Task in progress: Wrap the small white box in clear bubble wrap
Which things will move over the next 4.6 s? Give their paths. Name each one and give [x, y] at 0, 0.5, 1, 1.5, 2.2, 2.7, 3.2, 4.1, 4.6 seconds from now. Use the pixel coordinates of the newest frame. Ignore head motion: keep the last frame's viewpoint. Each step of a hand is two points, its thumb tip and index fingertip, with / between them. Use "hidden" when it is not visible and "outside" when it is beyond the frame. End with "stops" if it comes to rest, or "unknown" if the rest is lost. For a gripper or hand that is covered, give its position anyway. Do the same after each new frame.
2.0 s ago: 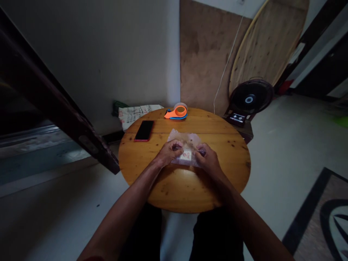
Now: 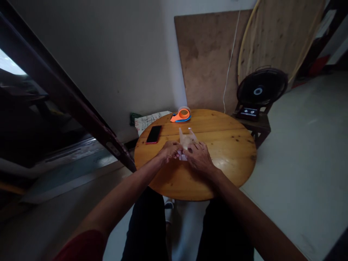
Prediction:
clear bubble wrap sheet: [186, 143] [188, 143] [194, 145] [192, 147] [191, 145] [189, 145] [189, 148] [186, 146] [187, 143]
left hand: [184, 148]/[182, 148] [188, 152]/[189, 153] [187, 154]/[189, 156] [187, 155]/[188, 158] [189, 156]/[189, 158] [189, 155]/[191, 157] [184, 157]/[186, 141] [188, 153]/[187, 148] [187, 154]/[191, 146]
right hand: [188, 156]/[183, 151] [191, 155]/[188, 151] [202, 147]/[205, 139] [200, 151]/[206, 143] [197, 149]/[198, 146] [189, 146]/[193, 141] [188, 150]/[187, 144] [194, 142]/[194, 142] [191, 146]/[190, 147]

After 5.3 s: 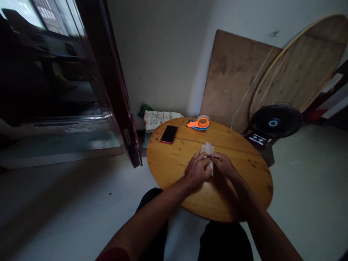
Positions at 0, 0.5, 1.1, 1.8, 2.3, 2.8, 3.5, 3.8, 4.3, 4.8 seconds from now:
clear bubble wrap sheet: [208, 154] [208, 155] [209, 153] [210, 154] [209, 153] [211, 155] [209, 160] [208, 164] [207, 167] [205, 169]
left hand: [208, 166]/[212, 164] [207, 166]/[212, 164] [207, 166]/[212, 163] [207, 166]/[213, 164] [207, 167]/[212, 163] [209, 165]/[211, 162] [207, 164]/[204, 151] [205, 165]/[205, 161] [203, 167]/[207, 163] [198, 173]/[206, 163]
right hand: [211, 158]/[206, 158] [212, 155]/[212, 156] [209, 152]/[210, 154] [211, 148]/[210, 150] [213, 147]/[213, 150] [214, 153]/[215, 155] [213, 162]/[213, 163] [212, 165]/[209, 164] [213, 170]/[207, 164] [210, 176]/[205, 169]

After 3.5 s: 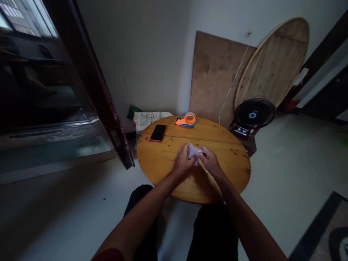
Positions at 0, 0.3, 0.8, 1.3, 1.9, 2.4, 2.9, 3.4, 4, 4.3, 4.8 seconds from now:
clear bubble wrap sheet: [195, 152] [194, 156] [193, 158] stops
left hand: [193, 156]/[190, 144] [192, 157]/[191, 153] [189, 159]/[193, 155] [186, 165]/[193, 155] [191, 164]/[193, 159] [192, 156]/[193, 156] [193, 162]/[193, 153] [193, 161]/[194, 155] [194, 160]/[194, 156] stops
right hand: [198, 154]/[198, 154] [197, 156]/[194, 156] [198, 160]/[193, 156] [196, 166]/[191, 160] [199, 163]/[194, 159] [196, 160]/[193, 155] stops

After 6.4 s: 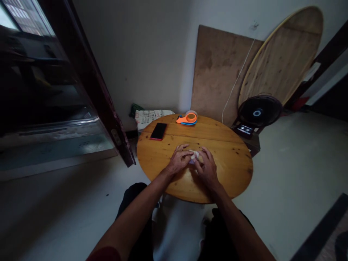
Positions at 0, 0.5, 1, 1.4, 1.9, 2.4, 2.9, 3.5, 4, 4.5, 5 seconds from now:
left hand: [189, 156]/[194, 153] [189, 157]/[193, 154] [186, 154]/[189, 153] [185, 153]/[187, 152] [183, 152]/[186, 151] [182, 153]/[185, 152] [184, 154]/[185, 147] [187, 152]/[186, 147] [187, 152]/[189, 150] [186, 153]/[190, 153] [187, 153]/[190, 153]

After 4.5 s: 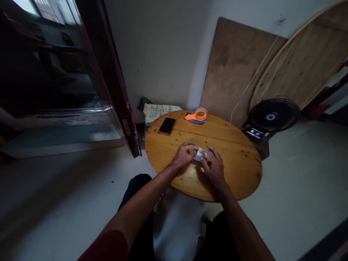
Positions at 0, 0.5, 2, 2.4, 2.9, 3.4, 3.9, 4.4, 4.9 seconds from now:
left hand: [195, 150]/[199, 150] [196, 151]/[199, 150] [199, 155]/[202, 152] stops
right hand: [202, 158]/[202, 152] [202, 158]/[202, 153] [203, 146]/[202, 147] [204, 151]/[201, 151] [206, 152]/[204, 153] [204, 148]/[201, 146] [209, 148]/[207, 143] [203, 150]/[201, 141] [204, 152]/[202, 143]

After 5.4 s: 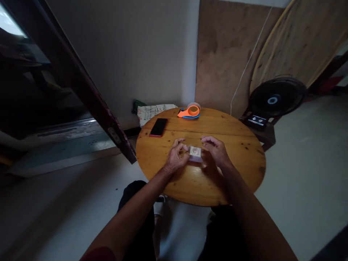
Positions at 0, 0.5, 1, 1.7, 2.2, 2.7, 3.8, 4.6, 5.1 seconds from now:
clear bubble wrap sheet: [195, 154] [196, 154] [195, 154] [196, 154] [196, 154] [195, 154] [200, 148] [198, 146] [198, 147]
left hand: [187, 153]/[187, 152] [189, 154]/[189, 152] [190, 154]/[189, 153] [189, 154]/[189, 153] [189, 155]/[189, 147] [191, 158]/[193, 148] [193, 159]/[194, 152] [180, 148]/[179, 149] [175, 147]/[175, 139]
right hand: [204, 144]/[202, 142] [198, 153]/[197, 148] [200, 147]/[198, 146] [202, 148]/[199, 147] [200, 145]/[195, 147] [199, 145]/[195, 150] [209, 141]/[210, 133] [215, 146]/[213, 142] [215, 148]/[217, 139]

